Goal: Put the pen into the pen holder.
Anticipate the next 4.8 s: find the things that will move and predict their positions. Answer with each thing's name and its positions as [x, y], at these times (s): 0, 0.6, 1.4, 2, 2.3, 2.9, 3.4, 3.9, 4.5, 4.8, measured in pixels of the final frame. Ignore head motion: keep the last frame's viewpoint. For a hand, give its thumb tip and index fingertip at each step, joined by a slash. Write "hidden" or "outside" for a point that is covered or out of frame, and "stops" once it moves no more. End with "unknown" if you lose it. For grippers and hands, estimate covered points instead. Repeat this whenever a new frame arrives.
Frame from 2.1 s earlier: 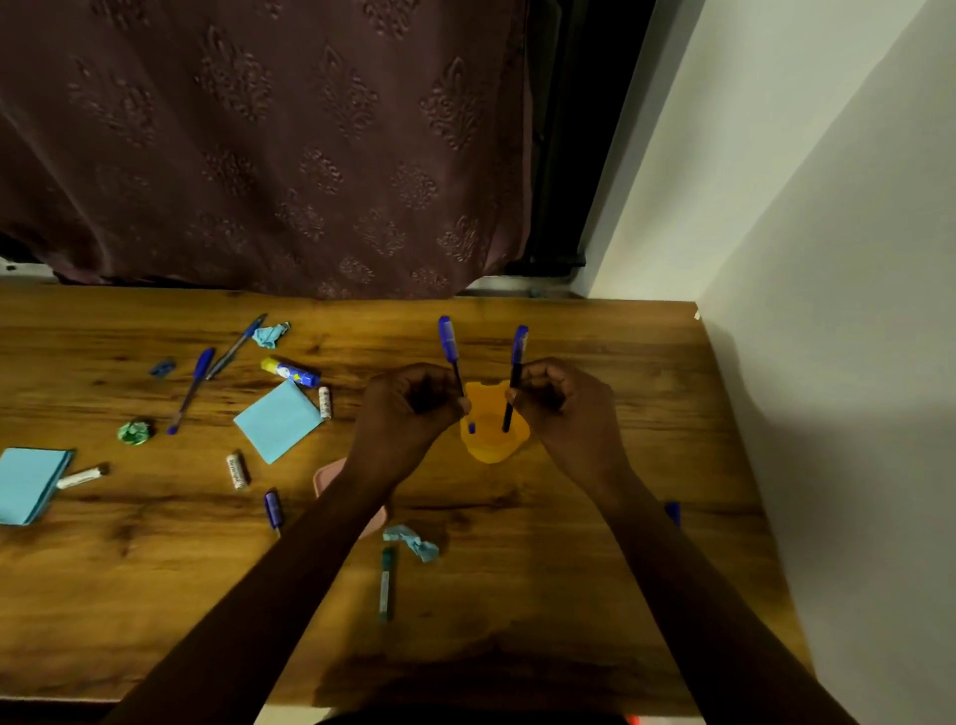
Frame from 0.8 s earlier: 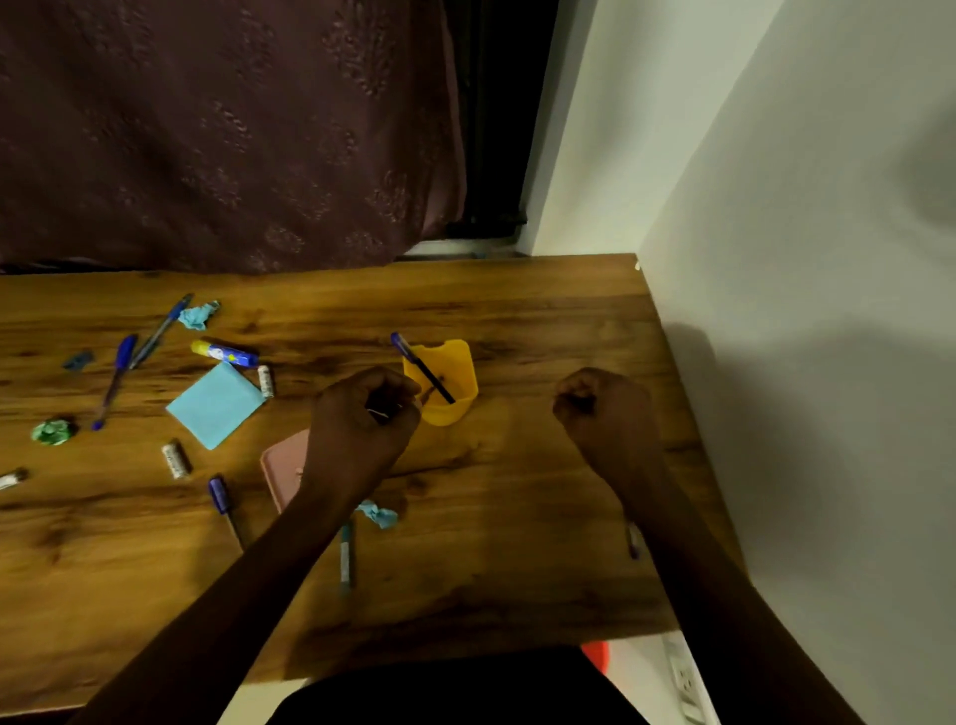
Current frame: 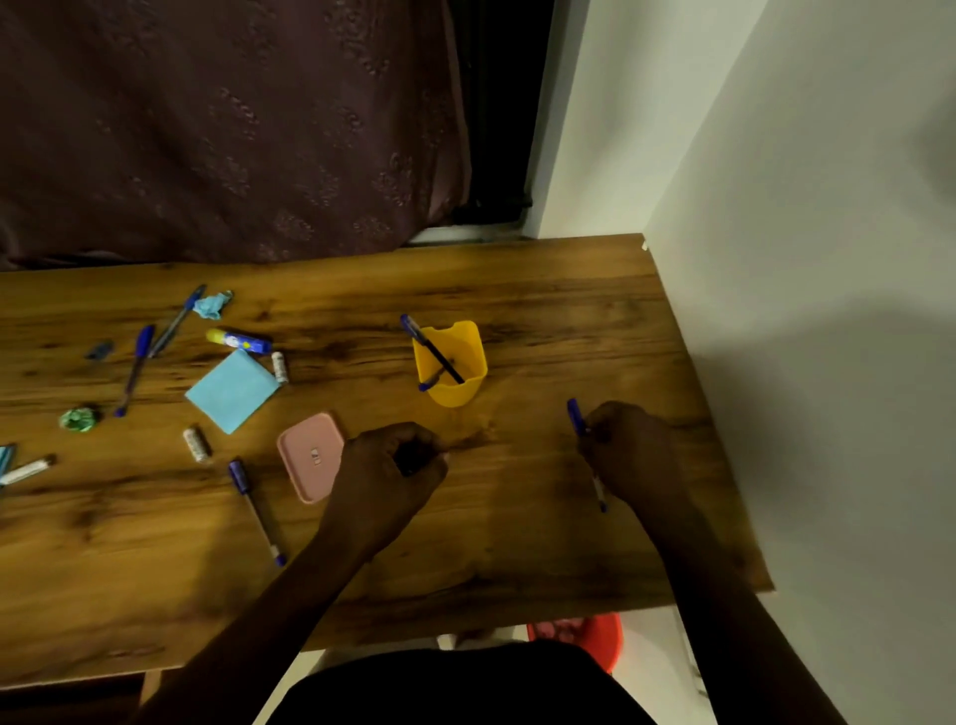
clear pen with blue cap: [587, 453] [335, 452] [373, 414] [414, 337] [408, 341] hidden hidden hidden hidden hidden
clear pen with purple-blue cap: [257, 513] [241, 521] [294, 422] [404, 339] [405, 350] hidden hidden hidden hidden hidden
ballpoint pen with bright blue cap: [133, 369] [133, 369] [133, 369] [133, 369] [133, 369] [133, 369] [133, 369] [125, 360] [42, 376] [7, 366]
slim light blue pen: [178, 320] [178, 320] [178, 320] [178, 320] [178, 320] [178, 320] [178, 320] [167, 325] [143, 336] [89, 312]
left hand: [447, 458]/[445, 452] [244, 490]/[238, 511] [296, 430]/[288, 421] [402, 353]/[400, 355] [413, 361]/[413, 361] [255, 413]/[241, 398] [101, 388]/[98, 387] [122, 373]/[104, 372] [45, 391]/[35, 383] [17, 386]/[3, 374]
right hand: [585, 443]/[586, 435] [360, 432]/[368, 406] [412, 400]/[414, 380] [427, 338]/[424, 321] [433, 356]/[423, 334] [292, 344]/[293, 330] [159, 366]/[162, 351] [152, 332]/[144, 328] [136, 328]/[150, 329] [83, 324]/[83, 306]

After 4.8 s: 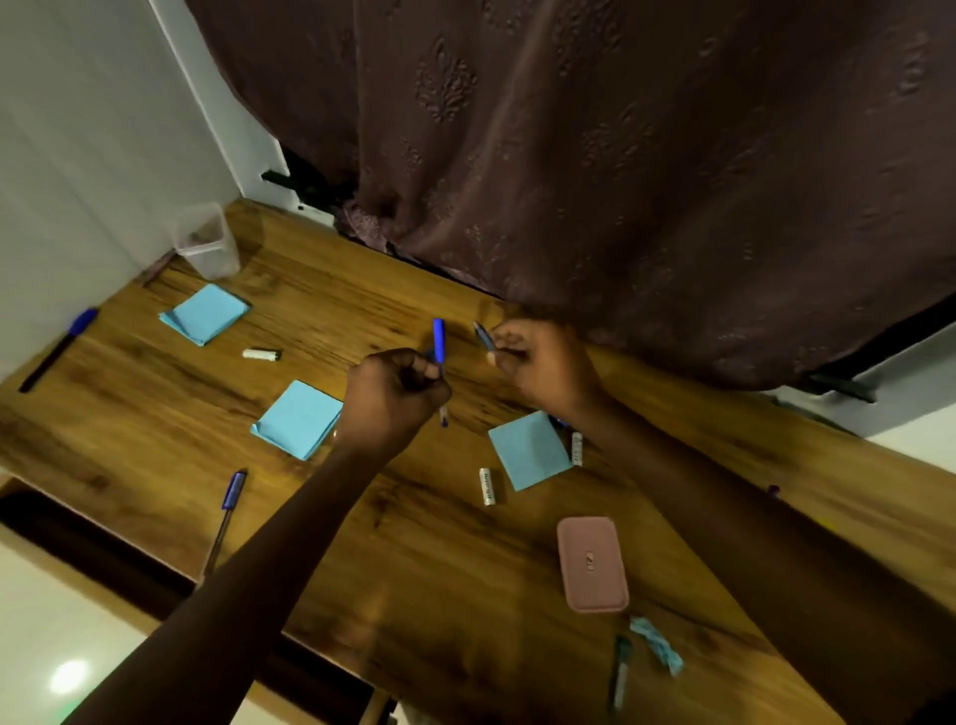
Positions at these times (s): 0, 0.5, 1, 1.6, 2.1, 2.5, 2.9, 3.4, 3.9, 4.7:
ballpoint pen with bright blue cap: [441, 371] [652, 440] [825, 536] [816, 553] hidden hidden hidden hidden hidden hidden
slim light blue pen: [487, 341] [756, 447] [882, 548] [838, 558] hidden hidden hidden hidden hidden hidden
clear pen with blue cap and end: [221, 528] [221, 528] [221, 528] [221, 528] [221, 528] [221, 528] [221, 528] [211, 532] [128, 503] [162, 436]
black pen with bright blue cap: [58, 350] [58, 350] [58, 350] [58, 350] [58, 350] [58, 350] [58, 350] [58, 350] [56, 351] [94, 370]
left hand: [442, 392]/[440, 378] [650, 471]/[648, 459] [812, 547]/[820, 531] [804, 566]/[776, 540] [639, 529]/[640, 525] [397, 535]/[398, 526] [165, 523]/[161, 522] [27, 442]/[32, 429] [30, 376]/[28, 362] [70, 418]/[78, 412]
right hand: [492, 356]/[494, 338] [751, 456]/[768, 441] [889, 558]/[897, 535] [861, 570]/[857, 535] [722, 523]/[717, 497] [468, 524]/[460, 502] [230, 549]/[241, 532] [183, 543]/[236, 523] [121, 494]/[136, 500] [152, 445]/[166, 440]

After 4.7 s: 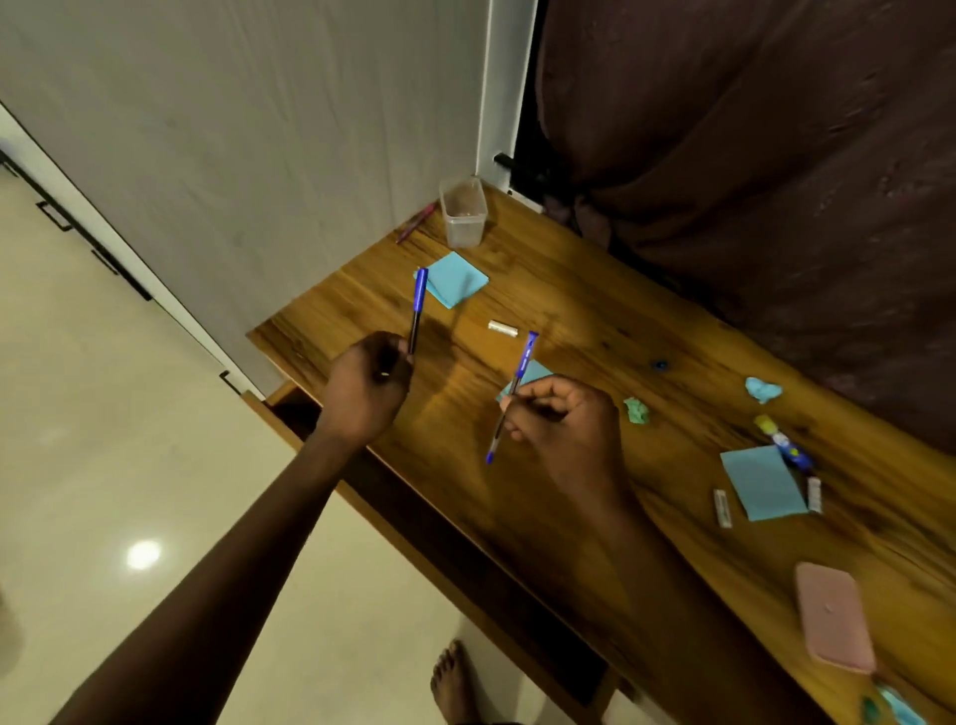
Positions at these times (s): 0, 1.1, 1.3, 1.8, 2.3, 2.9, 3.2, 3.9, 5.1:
clear pen with blue cap and end: [512, 396] outside outside outside outside hidden hidden hidden hidden
black pen with bright blue cap: [415, 318] outside outside outside outside hidden hidden hidden hidden
left hand: [409, 358]/[414, 354] outside outside outside outside outside [817, 532]/[819, 526] [385, 373]/[386, 369] [405, 234]/[403, 236]
right hand: [504, 402]/[512, 400] outside outside outside outside outside [907, 554]/[906, 539] [483, 393]/[479, 380] [439, 267]/[440, 261]

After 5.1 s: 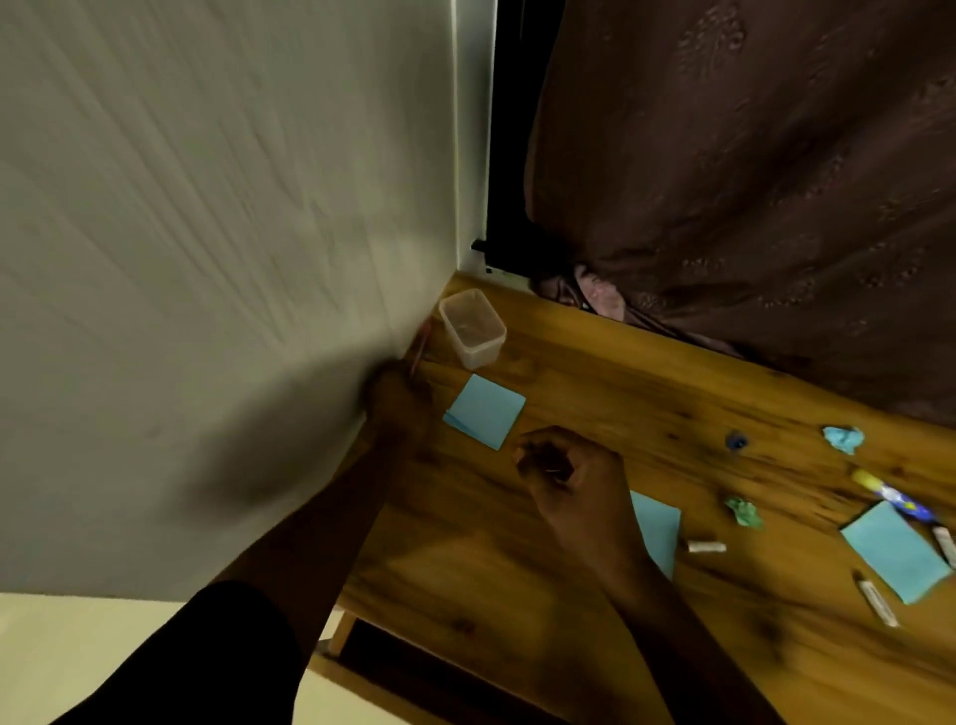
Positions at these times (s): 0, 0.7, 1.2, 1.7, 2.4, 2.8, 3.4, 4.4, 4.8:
reddish-pink pen: [420, 350] [416, 385] [507, 452] [877, 626] outside outside outside hidden hidden
left hand: [422, 379]/[415, 378] [404, 427]/[400, 418] [492, 471]/[492, 451] [896, 683]/[895, 647] outside outside outside outside outside
right hand: [517, 454]/[514, 445] [497, 446]/[491, 428] [548, 473]/[528, 430] [898, 678]/[895, 639] outside outside outside outside outside

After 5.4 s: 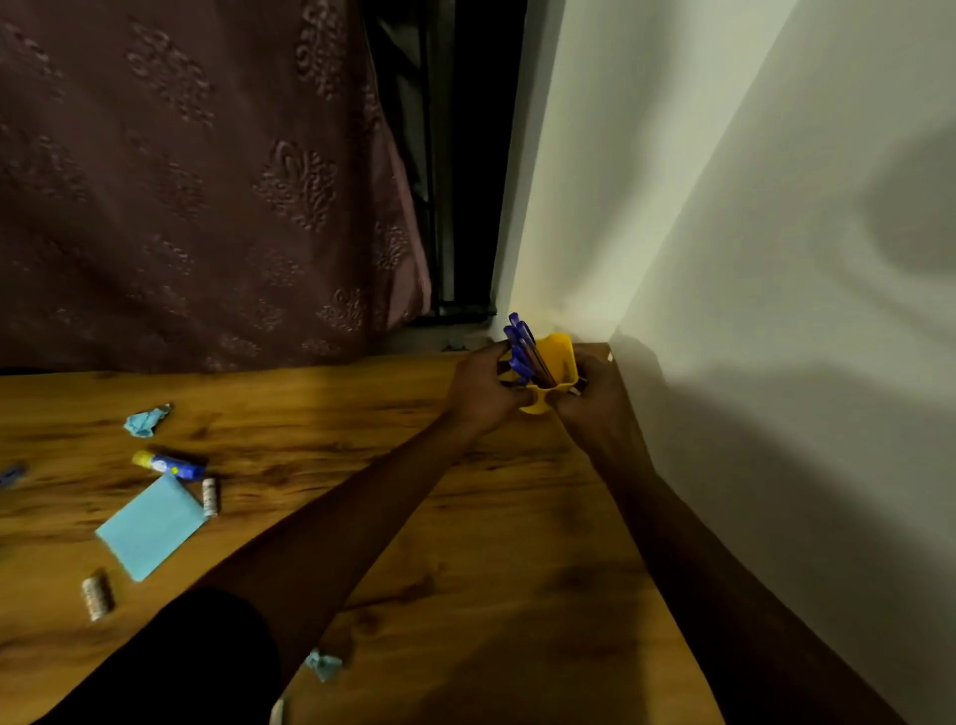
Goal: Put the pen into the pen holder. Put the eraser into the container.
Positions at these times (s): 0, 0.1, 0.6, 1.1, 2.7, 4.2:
left hand: [532, 401]/[525, 353] [537, 400]/[530, 353] [538, 417]/[506, 347] [420, 436]/[407, 391] outside outside
right hand: [550, 395]/[547, 369] [556, 394]/[552, 369] [564, 399]/[577, 362] [449, 446]/[451, 398] outside outside

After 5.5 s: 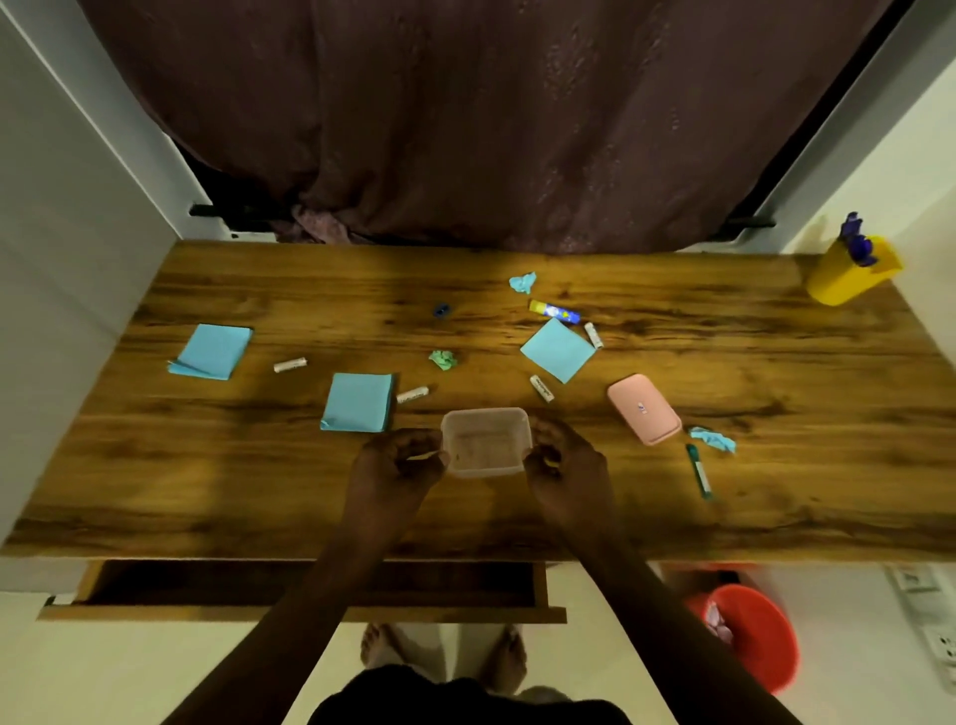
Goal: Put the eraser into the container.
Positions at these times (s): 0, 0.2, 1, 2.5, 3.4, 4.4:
small white eraser: [541, 387] [541, 387] [542, 387] hidden [455, 464] [455, 464]
small white eraser: [412, 393] [412, 393] [414, 394] [416, 416] [476, 448] hidden
left hand: [447, 459]/[444, 438] [449, 463]/[448, 441] [414, 401]/[416, 370] [410, 429]/[419, 397] [426, 420]/[427, 397] [322, 380]/[323, 360]
right hand: [527, 452]/[527, 417] [525, 463]/[528, 429] [535, 391]/[542, 364] [454, 447]/[462, 464] [470, 448]/[482, 442] [409, 407]/[423, 419]

